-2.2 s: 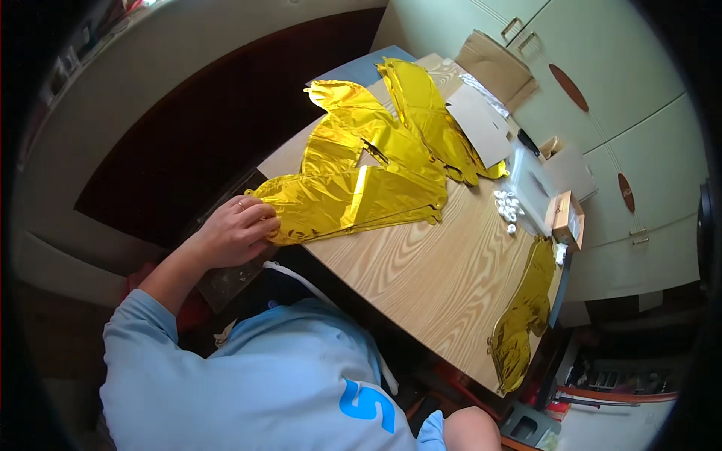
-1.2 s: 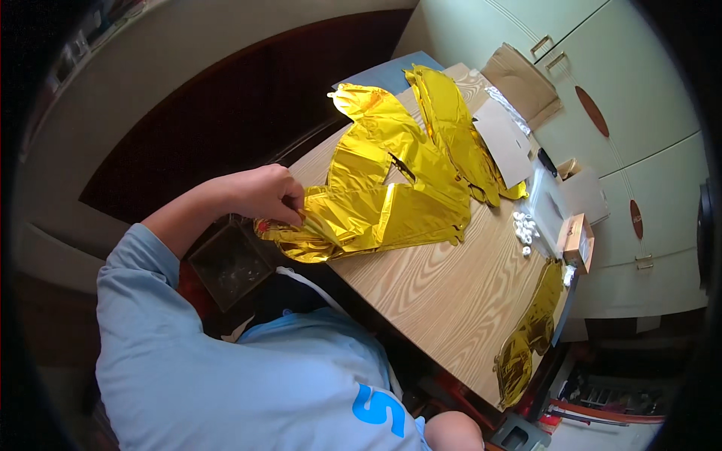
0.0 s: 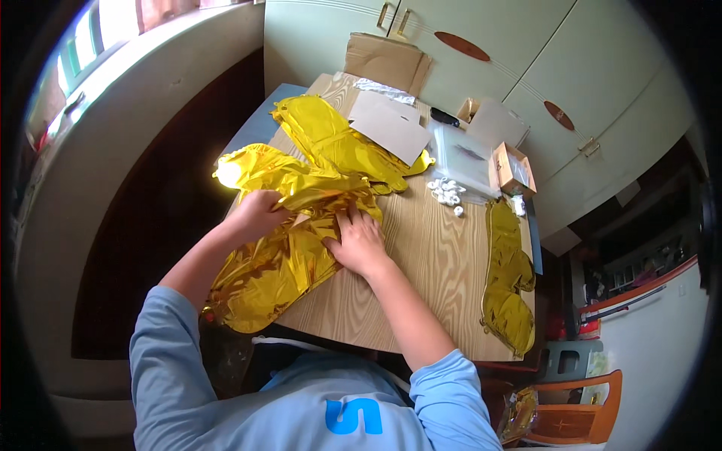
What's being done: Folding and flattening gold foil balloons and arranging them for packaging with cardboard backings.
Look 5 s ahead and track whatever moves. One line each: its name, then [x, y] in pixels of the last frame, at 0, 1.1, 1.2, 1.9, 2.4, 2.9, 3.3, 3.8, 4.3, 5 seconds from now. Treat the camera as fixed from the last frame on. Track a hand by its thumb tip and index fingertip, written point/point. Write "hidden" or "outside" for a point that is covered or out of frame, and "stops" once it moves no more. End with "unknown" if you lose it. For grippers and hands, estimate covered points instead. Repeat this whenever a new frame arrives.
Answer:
gold foil letter A balloon: [293, 192] [95, 209] [86, 203] [369, 254] [382, 253] [404, 259] [434, 264] [442, 281] [455, 290] [455, 290]
gold foil letter F balloon: [508, 276] [508, 276] [508, 276] [508, 276] [508, 276] [508, 276] [508, 276] [510, 274] [506, 275] [569, 383]
left hand: [290, 216]/[282, 212] [65, 223]/[68, 225] [69, 201]/[72, 200] [370, 255]/[379, 212] [305, 275]/[298, 232] [341, 321]/[356, 287] [382, 304]/[404, 275] [406, 305]/[423, 283] [492, 257]/[493, 235] [491, 304]/[498, 273]
right hand: [327, 241]/[341, 208] [323, 212]/[339, 184] [332, 210]/[348, 185] [426, 279]/[434, 264] [419, 342]/[430, 306] [447, 344]/[459, 321] [471, 301]/[472, 291] [489, 221]/[503, 227] [507, 223]/[507, 226] [613, 400]/[616, 395]

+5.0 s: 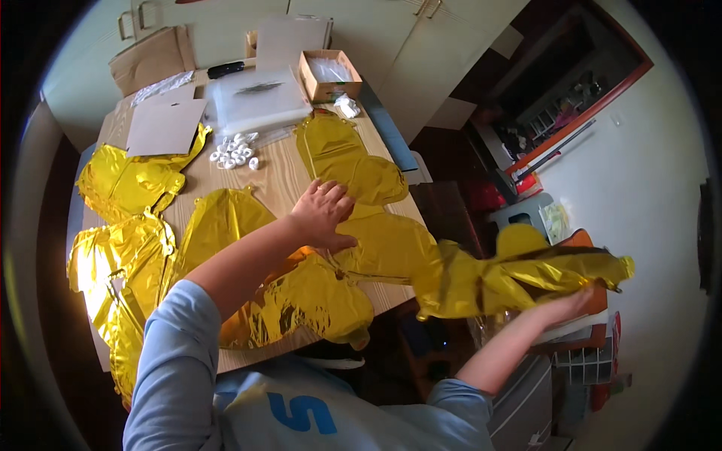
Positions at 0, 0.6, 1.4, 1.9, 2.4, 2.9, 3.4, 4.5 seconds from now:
gold foil letter A balloon: [265, 282] [255, 279] [211, 318] stops
gold foil letter F balloon: [519, 276] [336, 286] [236, 274] [245, 268] stops
gold foil letter L balloon: [133, 183] [133, 183] [133, 183] [133, 183] [133, 183] [129, 183] [133, 180] [153, 162]
grey cardboard backing sheet: [165, 129] [165, 129] [165, 129] [165, 132] [213, 70] [316, 137] [328, 144] [328, 144]
left hand: [355, 241]/[350, 197] [241, 270]/[235, 238] [162, 216]/[161, 201] [182, 197]/[182, 186] [173, 192]/[176, 189] [171, 181]/[168, 181] [173, 189]/[179, 182] [148, 159]/[147, 165]
right hand: [588, 287]/[590, 275] [286, 165]/[286, 174] [210, 176]/[220, 175] [180, 153]/[183, 137] [259, 69]/[254, 64] [324, 164]/[314, 153] [188, 181]/[190, 179] [182, 180]/[189, 159]

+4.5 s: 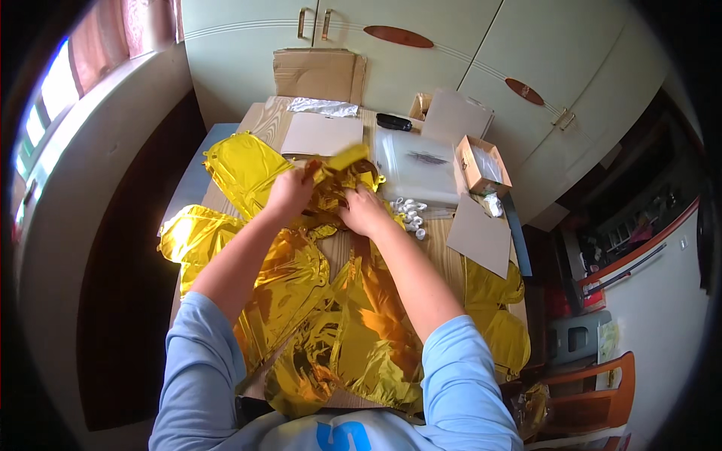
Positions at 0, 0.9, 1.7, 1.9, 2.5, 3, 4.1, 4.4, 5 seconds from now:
gold foil letter L balloon: [305, 178] [134, 94] [418, 213] [541, 214] [382, 334] [380, 333] [384, 339] stops
left hand: [311, 177]/[305, 180] [106, 64]/[110, 58] [324, 399]/[342, 397] [339, 378]/[351, 350] [341, 403]/[342, 388] [332, 397]/[338, 378] [357, 366]/[366, 346] [351, 366]/[364, 345] [351, 364]/[365, 344]
right hand: [337, 213]/[346, 195] [335, 216]/[348, 199] [501, 189]/[492, 169] [603, 213]/[598, 185] [410, 422]/[409, 413] [409, 412]/[407, 402] [406, 419]/[403, 409] [405, 450]/[411, 440] [427, 414]/[418, 406]

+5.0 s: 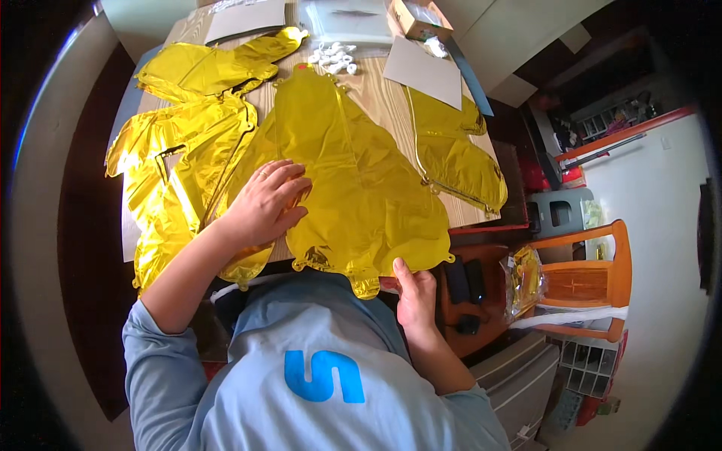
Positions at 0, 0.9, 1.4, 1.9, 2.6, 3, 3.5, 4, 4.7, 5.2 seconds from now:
left hand: [299, 209]/[307, 181] [316, 212]/[325, 180] [316, 211]/[322, 177] [323, 226]/[335, 193] [319, 235]/[317, 203] [318, 231]/[333, 196] [324, 227]/[344, 191] [322, 226]/[343, 190] [328, 229]/[344, 193] [327, 229]/[342, 193]
right hand: [399, 259]/[389, 254] [393, 257]/[389, 251] [396, 255]/[390, 253] [404, 250]/[405, 250] [380, 264]/[396, 236] [367, 255]/[391, 238] [413, 251]/[392, 240] [405, 257]/[386, 259] [419, 251]/[401, 240] [406, 249]/[398, 243]

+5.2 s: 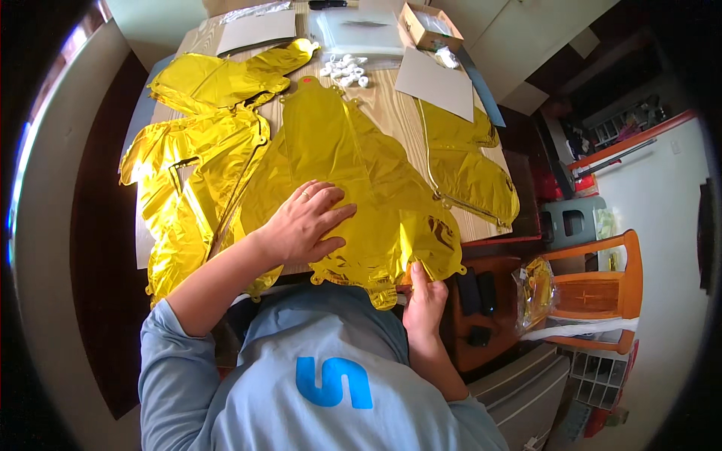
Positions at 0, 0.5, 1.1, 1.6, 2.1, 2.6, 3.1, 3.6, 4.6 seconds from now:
left hand: [339, 242]/[354, 208] [340, 240]/[353, 205] [350, 248]/[365, 229] [352, 246]/[374, 221] [354, 246]/[376, 221] [343, 253]/[369, 212] [341, 258]/[369, 213] [340, 258]/[369, 217] [358, 239]/[378, 213]
right hand: [417, 264]/[409, 257] [416, 263]/[412, 253] [419, 259]/[416, 249] [388, 266]/[394, 256] [393, 273]/[405, 258] [369, 292]/[361, 271] [388, 257]/[379, 235] [388, 253]/[378, 231] [384, 260]/[378, 237]

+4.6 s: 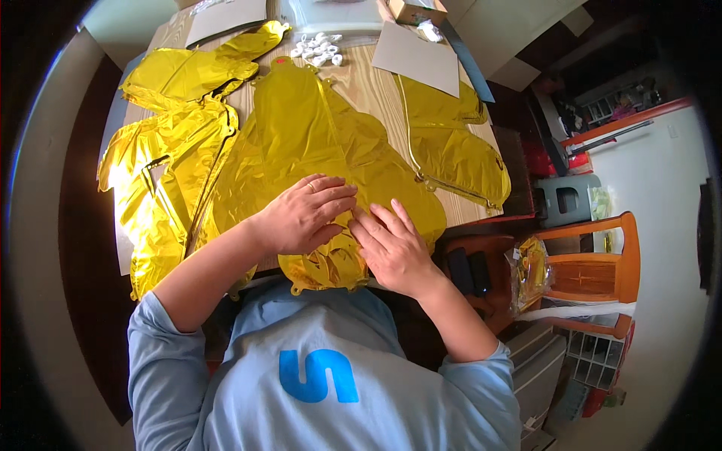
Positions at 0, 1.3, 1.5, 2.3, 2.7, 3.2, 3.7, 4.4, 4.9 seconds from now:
gold foil letter F balloon: [368, 135] [368, 135] [368, 135] [368, 135] [358, 133] [330, 144] [325, 149] stops
left hand: [336, 228]/[355, 199] [336, 229]/[354, 200] [335, 229]/[354, 200] [314, 175]/[316, 140] [317, 177]/[320, 143] [318, 174]/[317, 148] [288, 163]/[289, 141] [277, 189]/[270, 153] [271, 188]/[271, 151]
right hand: [365, 249]/[357, 224] [372, 254]/[361, 262] [363, 249]/[354, 259] [381, 162]/[400, 167] [370, 129]/[383, 124] [350, 141]/[344, 117] [346, 151]/[340, 125] [341, 156]/[339, 125] [345, 157]/[344, 120]

